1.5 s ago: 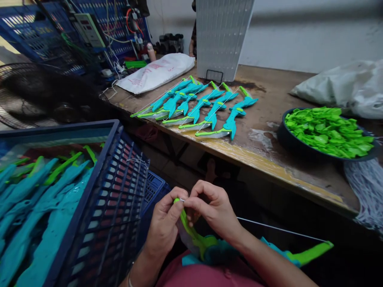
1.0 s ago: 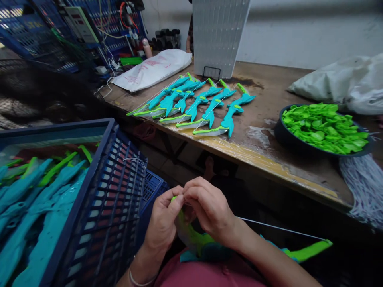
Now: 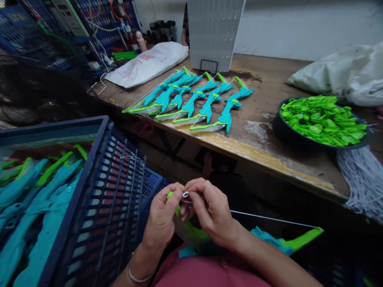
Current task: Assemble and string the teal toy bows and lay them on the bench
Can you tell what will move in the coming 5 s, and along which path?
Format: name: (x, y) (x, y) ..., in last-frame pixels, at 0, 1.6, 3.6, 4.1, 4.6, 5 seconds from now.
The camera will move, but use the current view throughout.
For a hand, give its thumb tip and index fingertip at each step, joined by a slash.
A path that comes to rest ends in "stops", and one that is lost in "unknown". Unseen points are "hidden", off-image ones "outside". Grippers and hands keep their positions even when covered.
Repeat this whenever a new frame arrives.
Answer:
teal and green toy bow: (221, 246) (242, 189) hidden hidden hidden hidden
teal and green toy bow: hidden hidden hidden (177, 106) (222, 154) (226, 172)
small green plastic cap: hidden hidden hidden hidden (263, 146) (230, 177)
white bowstring: (266, 218) (243, 157) hidden hidden hidden hidden
left hand: (183, 188)/(185, 199) (116, 137)/(120, 147) unknown
right hand: (193, 195)/(188, 198) (222, 226)/(214, 220) unknown

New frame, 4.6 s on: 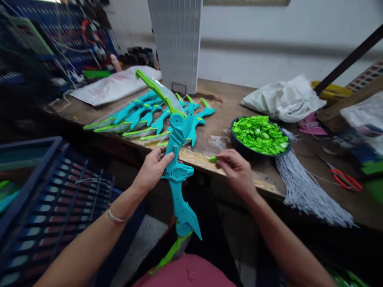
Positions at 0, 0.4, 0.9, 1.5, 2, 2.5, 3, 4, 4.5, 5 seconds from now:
teal and green toy bow: (175, 171) (181, 187) (181, 190) (185, 197) (171, 184) (158, 173) (155, 188) (167, 229) (167, 240) (165, 253)
small green plastic cap: (213, 159) (184, 192) (184, 195) (190, 203) (169, 186) (152, 172) hidden hidden hidden hidden
small green plastic cap: hidden hidden hidden hidden hidden hidden (219, 156) (169, 239) (165, 254) (165, 263)
left hand: (176, 153)/(174, 148) (187, 168)/(183, 168) (186, 171)/(184, 170) (186, 200)/(184, 193) unknown
right hand: (220, 158)/(218, 157) (189, 194)/(188, 195) (185, 196)/(188, 192) (184, 208)/(191, 197) (229, 160)/(228, 156) (253, 143)/(251, 143) (222, 153)/(221, 154) (174, 240)/(171, 244) (172, 261)/(166, 263) (169, 268)/(158, 241)

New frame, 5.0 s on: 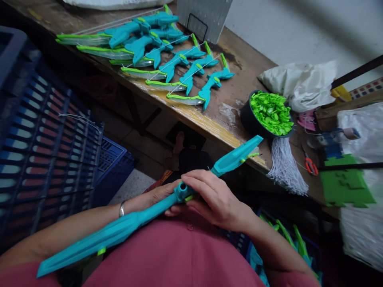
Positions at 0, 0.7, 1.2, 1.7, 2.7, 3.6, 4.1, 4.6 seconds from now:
teal and green toy bow: (181, 192) (186, 195) (181, 181) (177, 177) (191, 191) (169, 191) hidden hidden
small green plastic cap: hidden hidden (181, 186) (178, 181) (191, 196) (169, 195) hidden hidden
left hand: (185, 177)/(185, 202) (195, 183)/(190, 199) (186, 185)/(187, 173) (178, 181)/(179, 166) (188, 202)/(194, 203) (171, 199)/(168, 196) unknown
right hand: (189, 202)/(183, 182) (192, 202)/(187, 190) (280, 123)/(279, 124) (275, 143)/(279, 145) unknown

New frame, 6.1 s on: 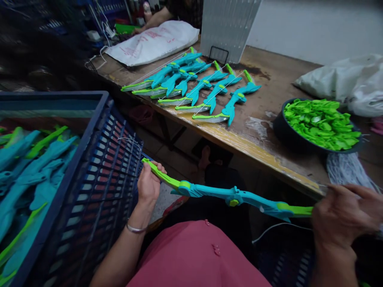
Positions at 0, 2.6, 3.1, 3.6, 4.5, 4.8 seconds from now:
teal and green toy bow: (234, 196) (212, 238) (218, 229) (219, 218) stops
white bowstring: (278, 225) (250, 223) (236, 200) (247, 198) stops
right hand: (331, 182)/(322, 187) (173, 202)/(167, 196) (205, 166)/(200, 178) (186, 181)/(182, 184) (189, 176)/(185, 178) (192, 173)/(188, 179)

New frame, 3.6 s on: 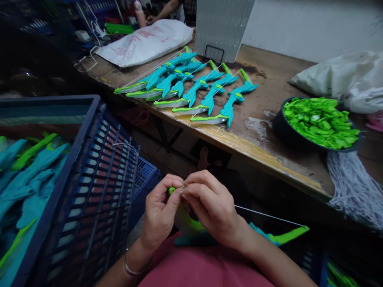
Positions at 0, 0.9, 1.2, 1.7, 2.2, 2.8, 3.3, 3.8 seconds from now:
teal and green toy bow: (227, 236) (227, 234) (227, 235) (227, 236) (226, 237) (226, 238) (225, 238) (232, 249)
white bowstring: (257, 212) (259, 214) (259, 213) (260, 217) (257, 217) (258, 216) (276, 223) (290, 238)
left hand: (181, 189)/(183, 190) (184, 182)/(186, 191) (187, 184)/(186, 191) (186, 186)/(188, 194) (187, 187)/(187, 195) (186, 185)/(188, 194) (185, 187)/(185, 198) (191, 184)/(189, 195)
right hand: (189, 194)/(185, 198) (192, 188)/(187, 191) (194, 185)/(191, 191) (193, 185)/(189, 189) (194, 187)/(190, 193) (186, 193)/(186, 184) (208, 193)/(207, 198) (213, 196)/(209, 199)

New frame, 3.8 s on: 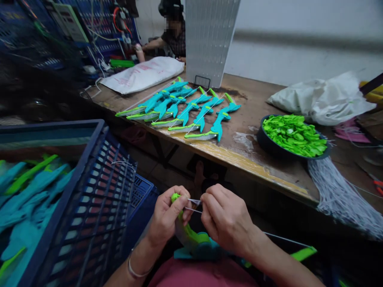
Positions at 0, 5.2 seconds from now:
teal and green toy bow: (224, 252) (175, 99)
left hand: (186, 195)/(185, 205) (180, 175)/(176, 175)
right hand: (206, 203)/(203, 208) (277, 140)/(275, 146)

